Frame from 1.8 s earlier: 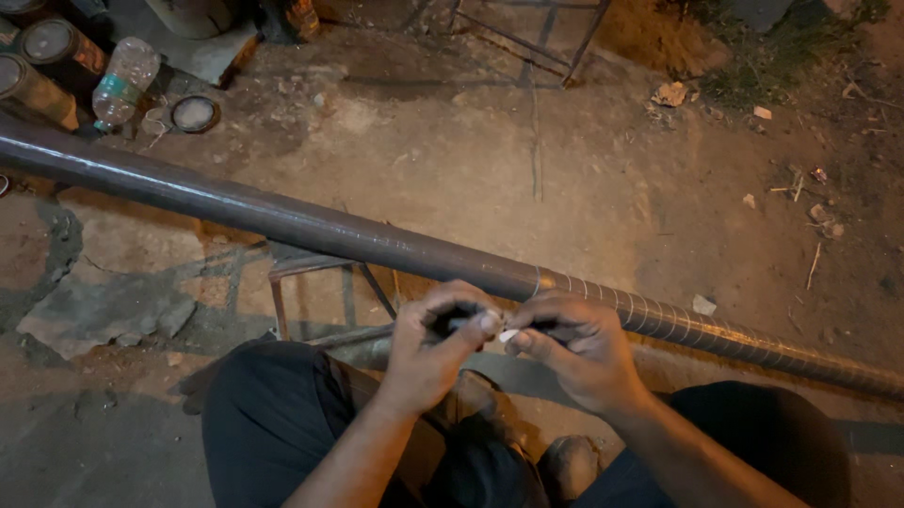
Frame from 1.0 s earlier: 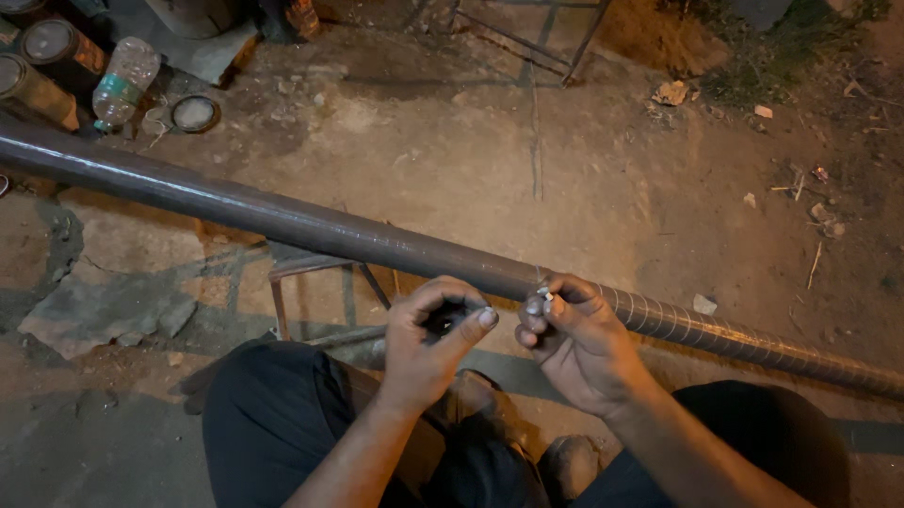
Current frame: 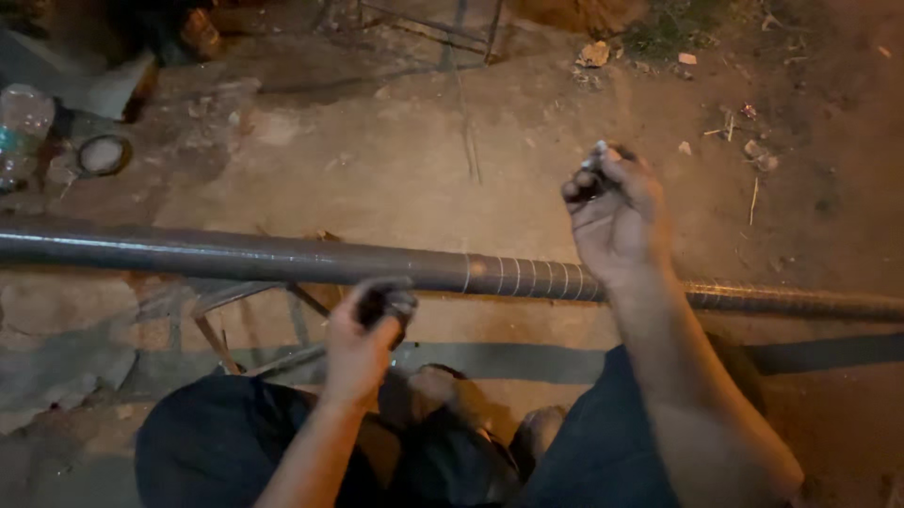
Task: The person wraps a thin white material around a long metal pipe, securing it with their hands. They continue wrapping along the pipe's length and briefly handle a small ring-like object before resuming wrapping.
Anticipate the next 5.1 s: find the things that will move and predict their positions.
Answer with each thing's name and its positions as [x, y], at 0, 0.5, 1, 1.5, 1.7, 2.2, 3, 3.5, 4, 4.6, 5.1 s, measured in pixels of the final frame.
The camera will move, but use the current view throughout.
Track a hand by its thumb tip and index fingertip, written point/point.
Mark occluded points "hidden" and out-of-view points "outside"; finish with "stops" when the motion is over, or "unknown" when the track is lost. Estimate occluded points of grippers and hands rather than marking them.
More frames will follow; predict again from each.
small white piece of material: [600, 150] [575, 150] [553, 160] hidden hidden hidden hidden hidden hidden hidden hidden
dark piece of sandpaper: hidden hidden hidden [448, 286] [448, 284] [454, 285] [434, 282] [421, 271] stops
left hand: [399, 306]/[403, 282] [414, 357]/[408, 338] [463, 309]/[469, 247] [447, 273]/[453, 254] [446, 291]/[453, 264] [444, 282]/[446, 271] [430, 294]/[430, 262] [440, 305]/[444, 253] [443, 296]/[438, 256] [446, 284]/[441, 253] [442, 305]/[441, 261]
right hand: [612, 158]/[609, 150] [591, 153]/[588, 149] [572, 161]/[571, 148] [472, 294]/[478, 256] [466, 297]/[475, 271] [472, 300]/[483, 276] [478, 295]/[480, 266] [547, 209]/[562, 182] [553, 211]/[565, 201] [538, 218]/[552, 212] [533, 219]/[547, 210]

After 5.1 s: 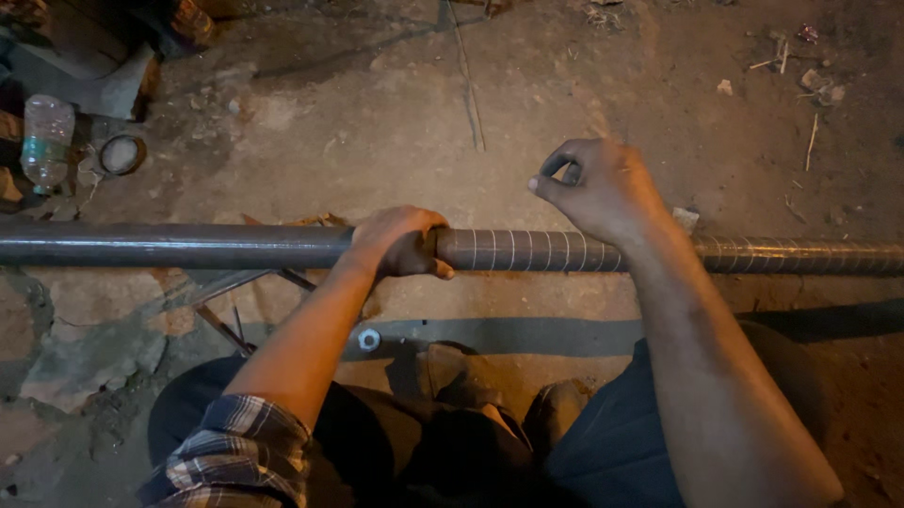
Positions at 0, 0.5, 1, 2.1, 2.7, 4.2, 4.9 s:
small white piece of material: hidden [568, 185] [570, 184] [559, 191] [549, 194] [565, 193] [549, 189]
dark piece of sandpaper: [418, 251] [418, 250] [419, 253] [423, 251] [422, 249] [439, 250] [427, 246]
left hand: [447, 281]/[445, 236] [447, 253]/[452, 225] [444, 280]/[442, 239] [451, 281]/[444, 240] [454, 249]/[461, 227] [459, 278]/[450, 241] [452, 268]/[448, 235]
right hand: [532, 186]/[549, 176] [531, 195]/[542, 178] [537, 193]/[546, 180] [531, 201]/[537, 187] [521, 201]/[527, 189] [531, 201]/[538, 188] [528, 200]/[526, 184]

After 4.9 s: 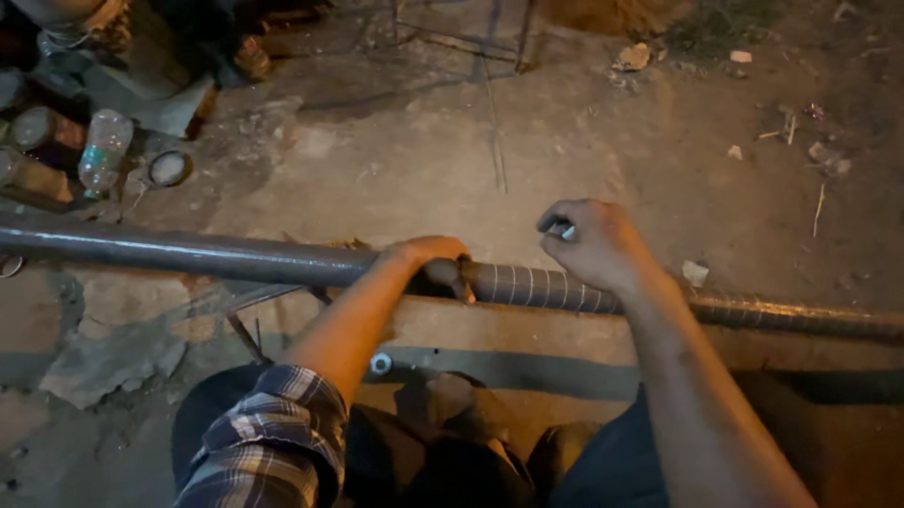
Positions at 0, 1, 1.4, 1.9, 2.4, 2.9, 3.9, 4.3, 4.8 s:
long metal pipe: [477, 281] [479, 282] [477, 283] [479, 280] [482, 282] [210, 246] [479, 279] stops
small white piece of material: [566, 231] [553, 226] [552, 230] [568, 236] [556, 244] [550, 240] [575, 220] [558, 221] [536, 221]
dark piece of sandpaper: [444, 277] [457, 282] [459, 278] [454, 281] hidden hidden hidden [446, 346] [465, 406]
left hand: [467, 300]/[464, 268] [466, 311]/[463, 270] [467, 309]/[466, 264] [468, 308]/[464, 271] [475, 309]/[474, 282] [482, 288]/[479, 264] [470, 305]/[470, 266] [463, 380]/[463, 325] [466, 431]/[476, 394]
right hand: [547, 240]/[545, 226] [535, 235]/[532, 220] [532, 238]/[531, 223] [546, 244]/[544, 229] [546, 253]/[540, 242] [541, 239]/[539, 226] [565, 230]/[554, 213] [542, 225]/[539, 212] [535, 225]/[542, 219]

